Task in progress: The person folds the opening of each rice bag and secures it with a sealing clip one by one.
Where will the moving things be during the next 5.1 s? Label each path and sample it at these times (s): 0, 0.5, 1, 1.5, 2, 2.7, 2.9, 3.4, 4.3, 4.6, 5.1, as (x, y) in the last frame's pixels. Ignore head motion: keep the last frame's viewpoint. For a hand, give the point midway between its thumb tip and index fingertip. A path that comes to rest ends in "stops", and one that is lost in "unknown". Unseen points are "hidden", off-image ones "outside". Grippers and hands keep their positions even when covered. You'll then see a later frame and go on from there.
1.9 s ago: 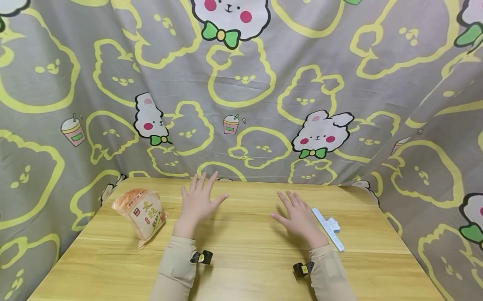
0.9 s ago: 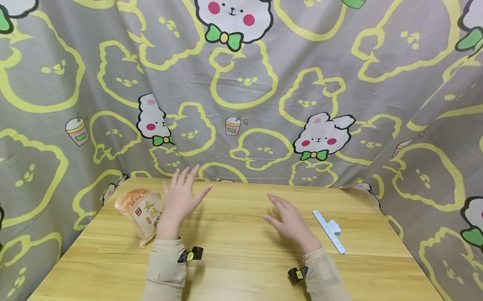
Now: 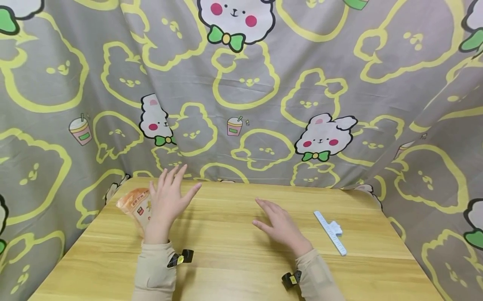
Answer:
left hand: (192, 175) (184, 180) (169, 187) (153, 187) (139, 189) (133, 191) (132, 191) (131, 192) (129, 197) stops
right hand: (255, 212) (249, 215) (241, 216) (228, 218) (216, 221) (197, 219) (194, 218) (187, 217) (179, 213) (175, 213) (170, 208)

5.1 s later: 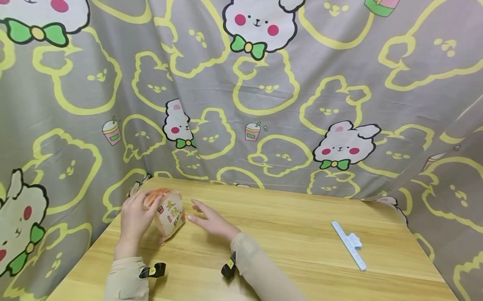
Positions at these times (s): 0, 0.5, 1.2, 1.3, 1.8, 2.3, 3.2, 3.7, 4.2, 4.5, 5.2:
orange and beige rice bag: (170, 213) (170, 213) (169, 214) (169, 214) (168, 213) (169, 213) (176, 212) (184, 211) (193, 208) (199, 206) (217, 203)
left hand: (154, 197) (155, 196) (155, 197) (156, 197) (156, 196) (157, 195) (165, 193) (174, 191) (184, 188) (191, 185) (211, 183)
right hand: (189, 208) (184, 205) (180, 206) (180, 206) (180, 206) (180, 205) (187, 204) (194, 204) (203, 202) (208, 200) (226, 197)

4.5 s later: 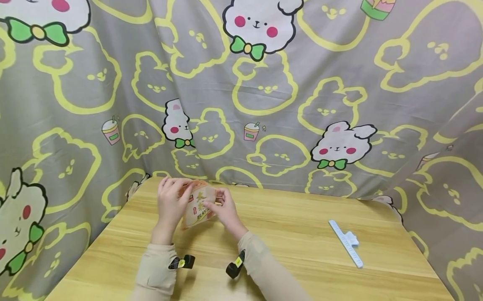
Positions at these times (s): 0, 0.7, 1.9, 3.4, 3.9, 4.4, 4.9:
orange and beige rice bag: (199, 205) (217, 202) (245, 202) (268, 205) (271, 208) (273, 210) (274, 211)
left hand: (191, 184) (211, 182) (242, 181) (267, 187) (272, 189) (276, 192) (276, 192)
right hand: (208, 199) (226, 196) (253, 199) (277, 205) (280, 209) (284, 212) (285, 213)

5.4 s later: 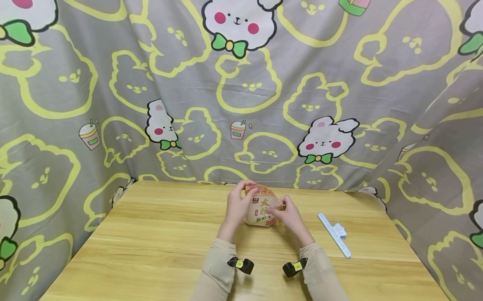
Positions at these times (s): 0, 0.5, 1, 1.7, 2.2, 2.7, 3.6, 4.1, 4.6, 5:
right hand: (275, 209) (273, 206) (274, 202) (277, 195) (282, 192) (282, 194) (280, 197) (278, 199) stops

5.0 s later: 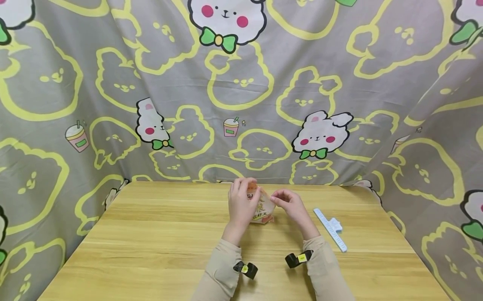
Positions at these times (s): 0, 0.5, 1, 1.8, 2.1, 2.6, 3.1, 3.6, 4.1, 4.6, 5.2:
right hand: (272, 199) (270, 197) (269, 199) (270, 200) (270, 200) (270, 201) (269, 200) (267, 197) stops

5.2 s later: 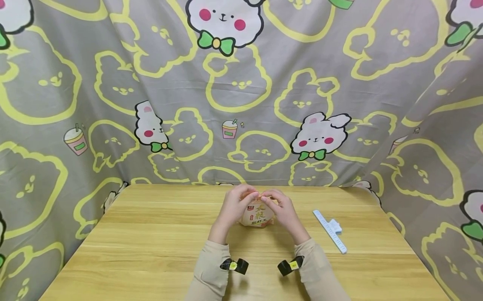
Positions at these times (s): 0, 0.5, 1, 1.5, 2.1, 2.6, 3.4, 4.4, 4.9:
right hand: (262, 198) (261, 198) (264, 199) (267, 200) (271, 204) (272, 206) (268, 202) (261, 196) (261, 197)

